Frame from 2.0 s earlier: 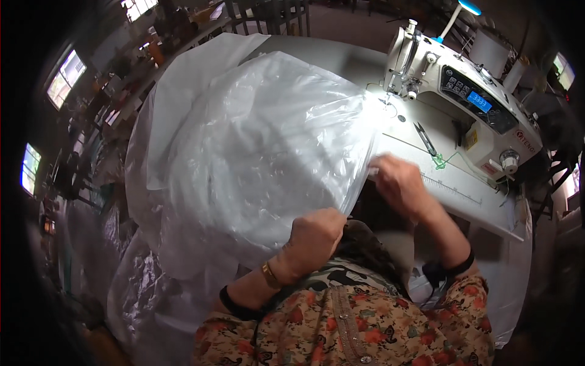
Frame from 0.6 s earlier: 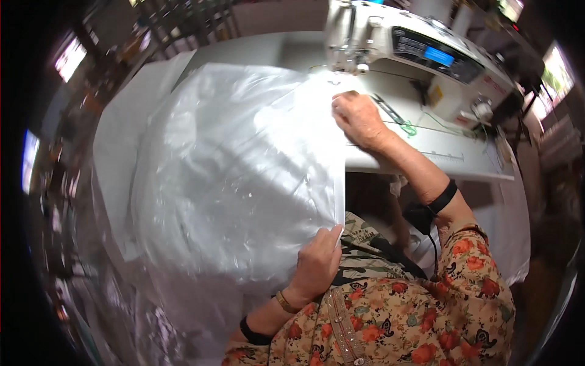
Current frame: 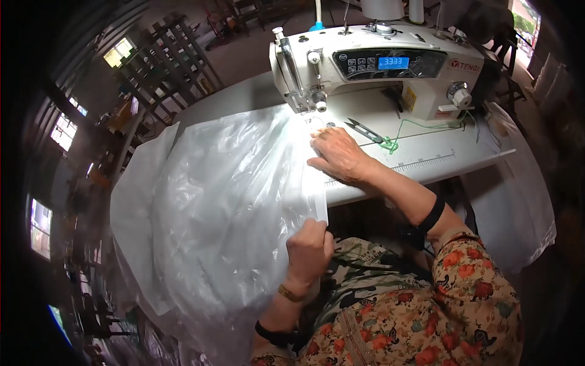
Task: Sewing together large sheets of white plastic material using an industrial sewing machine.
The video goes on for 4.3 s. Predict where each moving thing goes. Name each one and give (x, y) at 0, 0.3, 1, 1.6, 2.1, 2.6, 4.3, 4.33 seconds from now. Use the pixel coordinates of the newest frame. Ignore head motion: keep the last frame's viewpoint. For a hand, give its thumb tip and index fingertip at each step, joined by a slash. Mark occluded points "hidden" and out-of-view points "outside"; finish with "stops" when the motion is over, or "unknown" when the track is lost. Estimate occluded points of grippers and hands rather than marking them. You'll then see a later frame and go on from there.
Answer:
large white plastic sheet: (233, 206) (226, 201) (226, 206) (233, 209) (232, 202) (243, 213) (240, 247) (240, 247)
left hand: (324, 232)/(325, 229) (321, 184)/(318, 187) (245, 190)/(228, 175) (246, 189)/(229, 174) (247, 188)/(229, 173) (246, 189)/(230, 174) (340, 303)/(340, 302) (340, 303)/(340, 300)
right hand: (311, 161)/(318, 147) (315, 156)/(318, 148) (328, 163)/(319, 150) (284, 221)/(272, 224) (282, 235)/(273, 231) (355, 294)/(348, 299) (351, 308)/(344, 304) (350, 309)/(344, 305)

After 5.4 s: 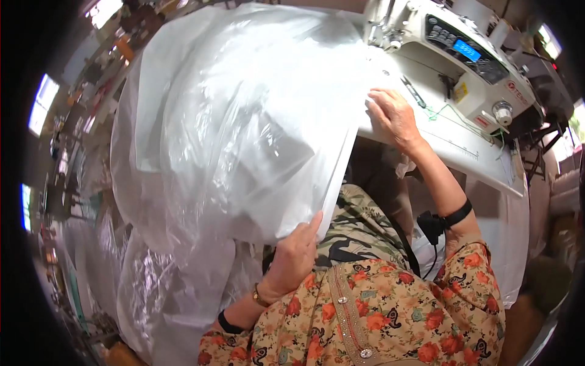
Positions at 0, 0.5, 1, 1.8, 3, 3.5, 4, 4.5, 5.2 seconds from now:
large white plastic sheet: (251, 133) (262, 117) (263, 102) (258, 85) (253, 84) (241, 88) (255, 86) (261, 98) (253, 116)
left hand: (314, 237)/(320, 212) (331, 231)/(336, 223) (338, 175)/(339, 175) (363, 82)/(357, 81) (267, 82)/(269, 70) (264, 83)/(267, 72) (266, 85)/(267, 74) (266, 103)/(266, 85) (296, 186)/(284, 176)
right hand: (373, 105)/(373, 97) (365, 89)/(368, 84) (363, 93)/(367, 83) (368, 86)/(367, 82) (277, 159)/(272, 155) (223, 157)/(216, 144) (303, 181)/(285, 186) (341, 195)/(336, 200) (346, 210)/(336, 209)

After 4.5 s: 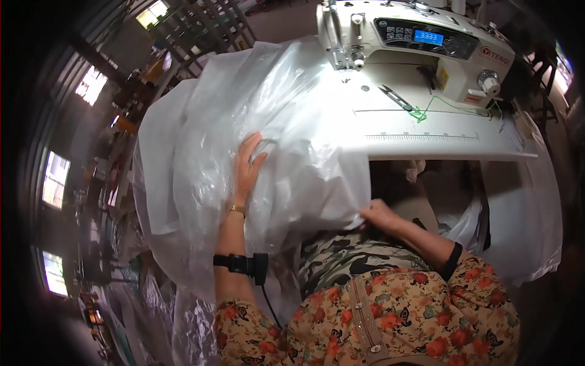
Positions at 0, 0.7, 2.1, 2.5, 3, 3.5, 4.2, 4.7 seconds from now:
large white plastic sheet: (256, 151) (252, 174) (254, 184) (246, 174) (251, 171) (244, 189) (251, 164) (253, 151)
left hand: (262, 155)/(257, 138) (306, 223)/(293, 218) (344, 234)/(342, 239) (299, 224)/(296, 229) (336, 247)/(334, 251) (342, 252)/(343, 243) (341, 243)/(342, 228) (346, 192)/(341, 191)
right hand: (355, 216)/(352, 221) (359, 231)/(351, 232) (348, 262)/(339, 250) (323, 185)/(316, 175) (328, 221)/(321, 214) (350, 117)/(346, 118) (337, 117)/(334, 112) (339, 121)/(333, 104)

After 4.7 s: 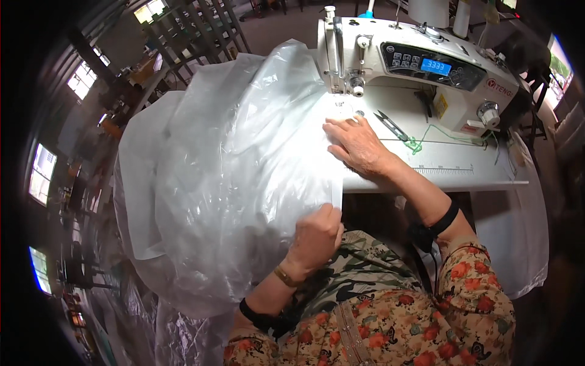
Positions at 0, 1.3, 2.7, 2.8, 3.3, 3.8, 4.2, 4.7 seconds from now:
large white plastic sheet: (242, 178) (214, 171) (218, 166) (217, 168) (211, 157) (219, 153) stops
thread snips with green cord: (392, 127) (386, 122) (338, 123) (332, 121) (377, 122) (408, 122) stops
white sewing thread: hidden hidden (317, 117) (316, 118) (317, 95) (319, 64) (301, 74) (307, 59)
left hand: (338, 222)/(333, 222) (327, 118)/(326, 118) (303, 132)/(302, 127) (303, 134)/(302, 129) (273, 127)/(271, 122) (320, 71)/(318, 61) (297, 77)/(294, 79) (314, 59)/(309, 56)
right hand: (334, 147)/(329, 127) (382, 134)/(395, 123) (336, 134)/(348, 134) (331, 133)/(342, 132) (375, 134)/(385, 132) (394, 132)/(399, 122) (390, 128)/(393, 127) (386, 129)/(391, 127)

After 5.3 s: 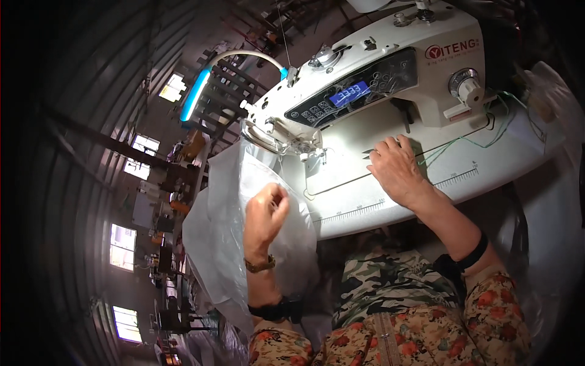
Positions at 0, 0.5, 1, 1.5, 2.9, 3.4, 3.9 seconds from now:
white sewing thread: (277, 174) (270, 157) (284, 170) (301, 194) (302, 213) (306, 210) (300, 206)
left hand: (287, 201)/(284, 201) (265, 163)/(265, 161) (292, 187)/(292, 191) (328, 237)/(328, 241) (318, 324)/(315, 323) (330, 321)/(328, 317) (314, 315)/(315, 309)
right hand: (372, 168)/(379, 161) (372, 170)/(378, 164) (364, 165)/(367, 159) (328, 208)/(320, 214) unknown

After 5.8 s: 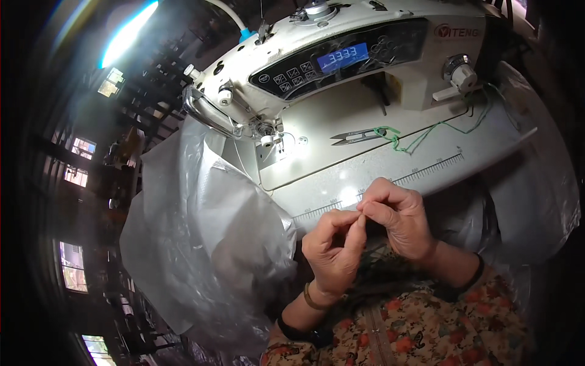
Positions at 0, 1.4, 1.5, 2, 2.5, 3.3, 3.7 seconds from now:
thread snips with green cord: (356, 136) (407, 242) (401, 245) (398, 234) (377, 129) (385, 142) (385, 142)
white sewing thread: (274, 197) (303, 228) (306, 230) (315, 232) (253, 174) (256, 149) (249, 150)
left hand: (361, 217)/(358, 215) (367, 248)/(372, 247) (368, 249)/(374, 248) (371, 247)/(377, 247) (352, 208)/(350, 207) (262, 152)/(260, 151) (258, 145)/(251, 149)
right hand: (365, 211)/(358, 209) (405, 248)/(390, 235) (404, 255)/(388, 242) (402, 241)/(387, 235) (373, 151)/(370, 132) (312, 158)/(310, 155) (307, 148)/(304, 142)

